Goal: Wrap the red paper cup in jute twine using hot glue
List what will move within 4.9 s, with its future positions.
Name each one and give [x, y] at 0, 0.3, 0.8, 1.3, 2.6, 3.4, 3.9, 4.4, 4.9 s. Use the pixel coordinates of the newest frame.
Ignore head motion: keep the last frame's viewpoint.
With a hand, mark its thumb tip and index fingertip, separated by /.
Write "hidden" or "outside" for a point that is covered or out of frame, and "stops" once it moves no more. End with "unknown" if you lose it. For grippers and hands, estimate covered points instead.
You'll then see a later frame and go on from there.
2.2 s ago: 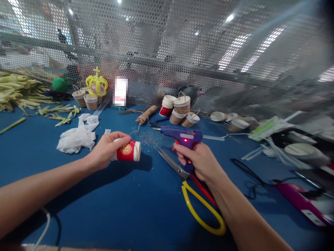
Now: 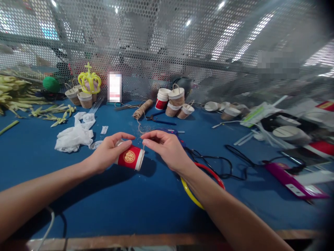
red paper cup: [130, 157] [131, 156] [130, 155] [130, 154] [137, 134] [129, 146] stops
jute twine strand: [142, 141] [142, 141] [142, 141] [141, 140] [138, 120] [145, 129] [145, 129] stops
left hand: [134, 141]/[135, 140] [134, 140]/[134, 139] [134, 139]/[134, 139] [133, 139]/[133, 139] [131, 139]/[122, 117] [131, 136]/[132, 143] [133, 143]/[133, 147] [131, 146]/[132, 149] [132, 147]/[131, 150]

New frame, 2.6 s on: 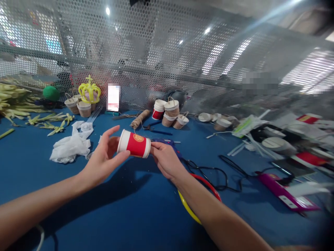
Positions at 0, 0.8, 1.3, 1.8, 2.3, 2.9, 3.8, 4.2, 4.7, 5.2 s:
red paper cup: [135, 144] [126, 157] [126, 158] [126, 158] [126, 158] [129, 154] [131, 155] [127, 153] [120, 166] [124, 163]
jute twine strand: [135, 130] [143, 140] [142, 140] [140, 141] [140, 141] [137, 139] [136, 139] [140, 141] [135, 146] [135, 145]
left hand: [129, 150]/[120, 128] [128, 148]/[130, 154] [130, 154]/[130, 158] [128, 157]/[129, 160] [129, 158]/[128, 161] [129, 154]/[131, 152] [129, 161]/[137, 149] [121, 138]/[118, 134] [129, 153]/[131, 149] [131, 157]/[132, 151]
right hand: [143, 146]/[141, 144] [146, 152]/[136, 149] [146, 152]/[137, 148] [144, 153]/[137, 148] [144, 153]/[136, 148] [145, 149]/[138, 146] [142, 153]/[136, 155] [145, 150]/[137, 147] [138, 162]/[129, 157] [142, 148]/[136, 143]

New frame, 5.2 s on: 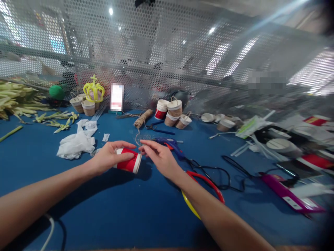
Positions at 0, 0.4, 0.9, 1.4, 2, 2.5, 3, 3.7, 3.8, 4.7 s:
red paper cup: [128, 160] [135, 175] [137, 185] [134, 171] [133, 163] [134, 171] [133, 169] [130, 157] [130, 157] [127, 156]
blue hot glue gun: [172, 144] [172, 144] [172, 144] [172, 144] [172, 144] [172, 144] [172, 144] [169, 143] [170, 142] [175, 155]
jute twine strand: [138, 143] [141, 146] [134, 148] [131, 141] [151, 158] [145, 157] [138, 158] [134, 153] stops
left hand: [135, 154]/[136, 149] [139, 173]/[143, 166] [142, 187]/[150, 175] [139, 167]/[143, 157] [136, 157]/[138, 150] [139, 166]/[142, 156] [137, 165]/[141, 153] [135, 153]/[134, 151] [134, 153]/[134, 151] [131, 145]/[128, 148]
right hand: [146, 146]/[140, 141] [143, 139]/[137, 141] [133, 139]/[128, 147] [138, 144]/[133, 146] [153, 152]/[151, 157] [142, 152]/[136, 152] [134, 153]/[131, 152] [171, 151]/[171, 149] [171, 149]/[171, 144] [165, 165]/[165, 167]

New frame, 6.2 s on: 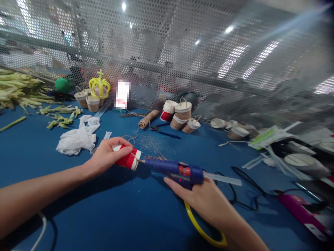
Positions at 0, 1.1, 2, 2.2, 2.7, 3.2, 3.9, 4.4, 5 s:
blue hot glue gun: [176, 171] [179, 166] [178, 167] [179, 166] [178, 167] [181, 161] [178, 160] stops
right hand: [166, 173]/[161, 171] [167, 173]/[168, 179] [165, 175]/[171, 185] [166, 174]/[168, 181] [165, 176]/[174, 186] [168, 170]/[168, 179] [167, 169]/[169, 180] [167, 168]/[167, 178] [167, 170]/[169, 182]

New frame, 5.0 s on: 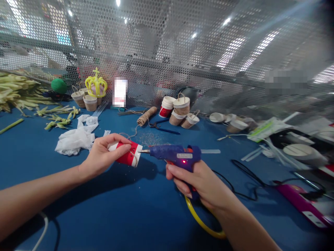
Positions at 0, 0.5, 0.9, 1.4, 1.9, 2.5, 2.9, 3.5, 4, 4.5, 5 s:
blue hot glue gun: [177, 155] [178, 155] [177, 154] [174, 153] [174, 151] [175, 156] [174, 159] [175, 157] [177, 152] [183, 140] [176, 139]
right hand: [166, 166]/[169, 177] [167, 164]/[170, 177] [167, 164]/[169, 176] [165, 163]/[168, 175] [165, 160]/[167, 173] [163, 165]/[165, 177] [162, 167]/[164, 178] [163, 165]/[166, 178] [165, 159]/[167, 171] [172, 148]/[176, 155] [173, 140]/[183, 149]

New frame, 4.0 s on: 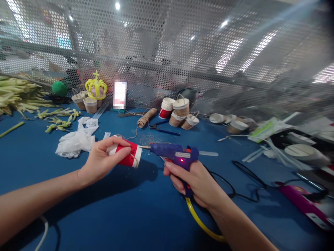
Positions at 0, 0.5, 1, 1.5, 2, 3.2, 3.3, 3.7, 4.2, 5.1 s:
red paper cup: [127, 154] [127, 154] [126, 154] [132, 166] [136, 171] [133, 171] [133, 170] [133, 169] [132, 167] [137, 154]
blue hot glue gun: [176, 153] [182, 142] [176, 141] [180, 147] stops
jute twine strand: [133, 154] [132, 152] [132, 153] [143, 154] [144, 156] [151, 156] [151, 156] [150, 153] [149, 150] [139, 136]
left hand: [129, 148]/[129, 148] [129, 146]/[128, 147] [130, 147]/[128, 146] [133, 161]/[137, 146] [135, 167]/[141, 155] [136, 158]/[138, 157] [137, 158]/[137, 157] [134, 157]/[137, 156] [131, 155]/[133, 155] [134, 151]/[129, 131]
right hand: [164, 161]/[167, 173] [172, 149]/[176, 156] [173, 142]/[183, 150] [143, 140]/[132, 163] [143, 157]/[145, 159] [151, 155]/[150, 150] [151, 155]/[150, 150] [149, 157]/[147, 153] [154, 156]/[144, 156] [148, 157]/[144, 162]

